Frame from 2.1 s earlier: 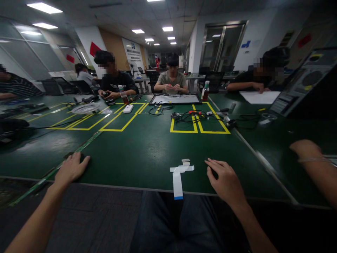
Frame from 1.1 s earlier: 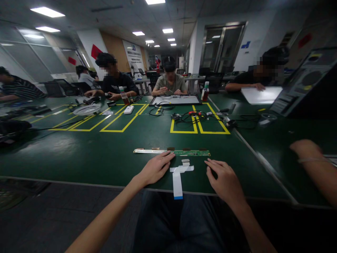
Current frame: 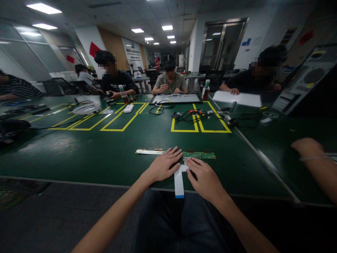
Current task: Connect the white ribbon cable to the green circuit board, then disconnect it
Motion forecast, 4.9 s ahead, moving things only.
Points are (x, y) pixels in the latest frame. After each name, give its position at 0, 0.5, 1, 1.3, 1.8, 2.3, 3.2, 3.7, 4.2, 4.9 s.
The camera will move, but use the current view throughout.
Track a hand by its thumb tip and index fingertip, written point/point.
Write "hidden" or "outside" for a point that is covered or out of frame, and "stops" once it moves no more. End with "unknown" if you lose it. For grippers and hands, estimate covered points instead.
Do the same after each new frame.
left hand: (179, 165)/(185, 154) (180, 165)/(185, 156) (181, 165)/(186, 157) (180, 164)/(186, 157) (180, 164)/(186, 157) (181, 164)/(186, 156) (181, 164)/(186, 157) (180, 167)/(187, 163) stops

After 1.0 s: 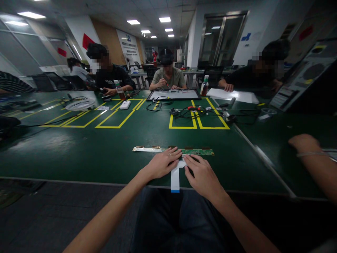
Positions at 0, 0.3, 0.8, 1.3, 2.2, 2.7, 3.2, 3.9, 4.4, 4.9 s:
left hand: (179, 162)/(184, 154) (179, 161)/(185, 154) (179, 161)/(184, 154) (179, 161)/(184, 153) (179, 161)/(184, 154) (178, 164)/(185, 160) stops

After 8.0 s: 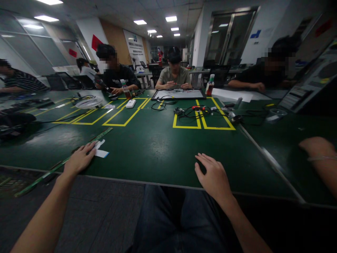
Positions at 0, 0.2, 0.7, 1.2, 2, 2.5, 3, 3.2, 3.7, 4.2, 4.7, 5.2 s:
long green circuit board: (71, 157) (70, 157) (70, 158) (70, 158) (70, 158) (70, 158) (84, 154) (88, 153) (151, 142) (178, 149) stops
white ribbon cable: (98, 150) (98, 150) (99, 151) (155, 158) (178, 163) (175, 167) (175, 167) (175, 167) (176, 167) (175, 167) (176, 168) (182, 170)
left hand: (95, 147)/(94, 142) (95, 148)/(94, 143) (102, 150)/(97, 148) (152, 166)/(162, 154) (181, 178)/(189, 161) (96, 152)/(88, 144) unknown
right hand: (197, 164)/(195, 157) (198, 164)/(195, 157) (197, 164)/(195, 157) (198, 164)/(195, 157) (195, 169)/(187, 162) (195, 168)/(187, 161) (195, 167)/(188, 161) (195, 168)/(188, 162) (195, 167)/(189, 162) (196, 168)/(190, 163) (185, 167)/(181, 158) (191, 168)/(186, 157)

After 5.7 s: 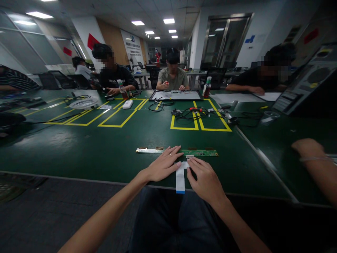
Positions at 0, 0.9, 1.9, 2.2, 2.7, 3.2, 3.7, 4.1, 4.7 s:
long green circuit board: (177, 152) (177, 152) (177, 152) (177, 151) (177, 152) (177, 152) (178, 152) (177, 152) (127, 149)
white ribbon cable: (181, 171) (181, 171) (181, 171) (181, 171) (182, 171) (181, 171) (181, 172) (182, 172) (139, 154)
left hand: (180, 165)/(185, 155) (184, 168)/(188, 155) (183, 172)/(188, 160) (182, 172)/(188, 162) (182, 172)/(191, 164) (183, 172)/(192, 161) (184, 173)/(193, 162) (183, 170)/(192, 161) (140, 153)/(145, 145)
right hand: (190, 169)/(185, 161) (189, 169)/(185, 160) (192, 167)/(186, 158) (193, 167)/(186, 159) (194, 165)/(187, 157) (196, 162)/(188, 156) (202, 160)/(196, 158) (208, 164)/(202, 161) (207, 164)/(201, 162)

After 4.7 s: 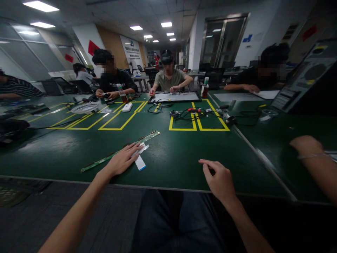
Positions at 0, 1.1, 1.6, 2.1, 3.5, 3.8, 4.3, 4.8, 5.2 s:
long green circuit board: (123, 151) (64, 167) (65, 165) (66, 164) (66, 164) (66, 164) (65, 165) (67, 162) (67, 162)
white ribbon cable: (137, 156) (92, 156) (92, 155) (97, 157) (175, 166) stops
left hand: (139, 154)/(144, 146) (90, 153)/(87, 146) unknown

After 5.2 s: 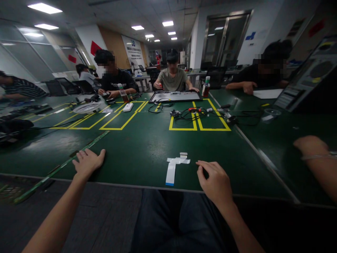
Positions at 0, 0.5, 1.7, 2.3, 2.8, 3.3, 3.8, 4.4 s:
long green circuit board: (68, 162) (93, 151) (166, 150) (166, 147) (168, 150) stops
white ribbon cable: (172, 166) (172, 166) (172, 166) (178, 174) (176, 173) (174, 174) (174, 173) (173, 171)
left hand: (105, 149)/(86, 151) (111, 150)/(107, 147) (171, 160)/(176, 151) (176, 158)/(180, 147) (174, 159)/(181, 154) (175, 158)/(181, 154) (175, 160)/(182, 156) (177, 163)/(182, 155)
right hand: (201, 167)/(196, 164) (201, 167)/(196, 164) (191, 168)/(188, 160) (186, 167)/(181, 161) (184, 170)/(179, 161) stops

